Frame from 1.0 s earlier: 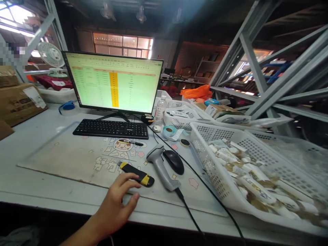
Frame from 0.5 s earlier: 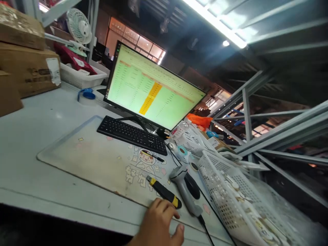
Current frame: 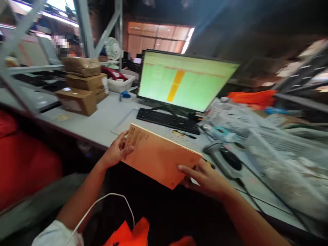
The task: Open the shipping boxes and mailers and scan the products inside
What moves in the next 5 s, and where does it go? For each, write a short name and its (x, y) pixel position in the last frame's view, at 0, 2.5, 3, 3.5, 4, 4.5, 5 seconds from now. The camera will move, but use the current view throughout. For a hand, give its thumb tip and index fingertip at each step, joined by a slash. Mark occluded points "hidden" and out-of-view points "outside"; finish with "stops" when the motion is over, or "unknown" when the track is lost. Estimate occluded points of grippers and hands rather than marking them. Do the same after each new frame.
gray barcode scanner: (220, 161) (220, 161) (220, 161) (217, 152) (220, 151) (197, 155) (220, 141)
brown shipping box with white squiggle: hidden outside (77, 207) (117, 166) (151, 130) stops
left hand: (132, 145)/(130, 131) outside/(27, 234) unknown

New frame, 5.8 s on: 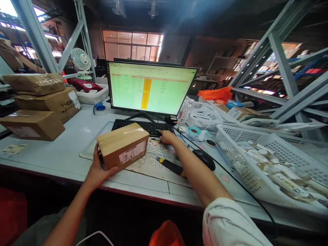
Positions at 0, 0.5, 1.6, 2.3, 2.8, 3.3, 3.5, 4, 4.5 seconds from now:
black and yellow utility knife: (171, 167) (173, 164) (174, 166) (163, 166) (140, 158) (147, 178) (163, 162) (152, 166) (167, 162)
brown shipping box with white squiggle: (123, 147) (124, 148) (122, 154) (112, 153) (113, 158) (107, 160) (118, 162) (129, 167) (126, 162)
left hand: (117, 167)/(95, 144) (115, 167)/(98, 144) (112, 168)/(109, 156) (113, 163)/(107, 138) (111, 168)/(111, 143) (109, 169)/(101, 144) (112, 178)/(94, 141) (118, 183)/(106, 146) (107, 176)/(98, 143)
right hand: (161, 137)/(159, 132) (165, 159)/(162, 158) (152, 151)/(159, 158) (149, 155)/(143, 139) (135, 155)/(131, 139) (142, 174)/(134, 159) (156, 161)/(140, 148) (149, 161)/(129, 155) (161, 160)/(149, 157)

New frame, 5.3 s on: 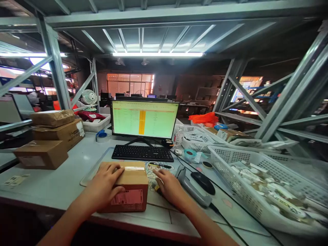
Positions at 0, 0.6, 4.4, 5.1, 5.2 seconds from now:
gray barcode scanner: (193, 188) (193, 188) (187, 182) (179, 169) (172, 165)
black and yellow utility knife: (161, 190) (169, 198) stops
right hand: (157, 179)/(151, 172) (134, 158)/(126, 159) (189, 195)/(189, 182) (175, 176)/(182, 180) (168, 175)/(179, 179)

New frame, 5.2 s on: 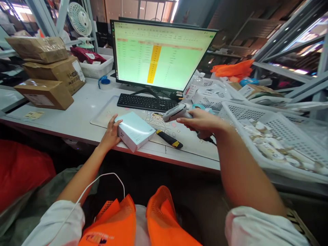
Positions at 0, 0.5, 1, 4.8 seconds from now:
gray barcode scanner: (180, 113) (182, 118) (187, 131) (186, 135)
white and pink product box: (135, 131) (131, 127) (132, 124) hidden
left hand: (122, 134)/(122, 120) (122, 131)/(116, 114) (127, 132)/(119, 121) (50, 106)/(34, 99)
right hand: (175, 121)/(185, 125) (179, 123)/(183, 125) (181, 112)/(183, 107) (119, 143)/(117, 131)

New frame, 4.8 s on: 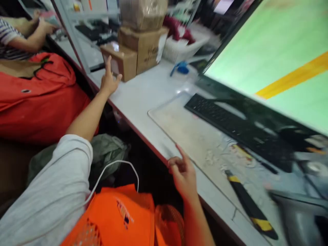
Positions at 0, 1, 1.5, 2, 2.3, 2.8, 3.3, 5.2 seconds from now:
gray barcode scanner: (303, 219) (303, 219) (303, 219) (303, 219) (303, 219) (308, 214) (275, 201) outside
black and yellow utility knife: (251, 205) (251, 205) (251, 205) (251, 205) (251, 205) (251, 205) hidden (248, 193)
brown shipping box with white label: hidden hidden hidden (103, 154) (166, 123) (212, 131) (211, 134) (205, 130)
left hand: (121, 77)/(112, 65) (82, 145)/(81, 140) unknown

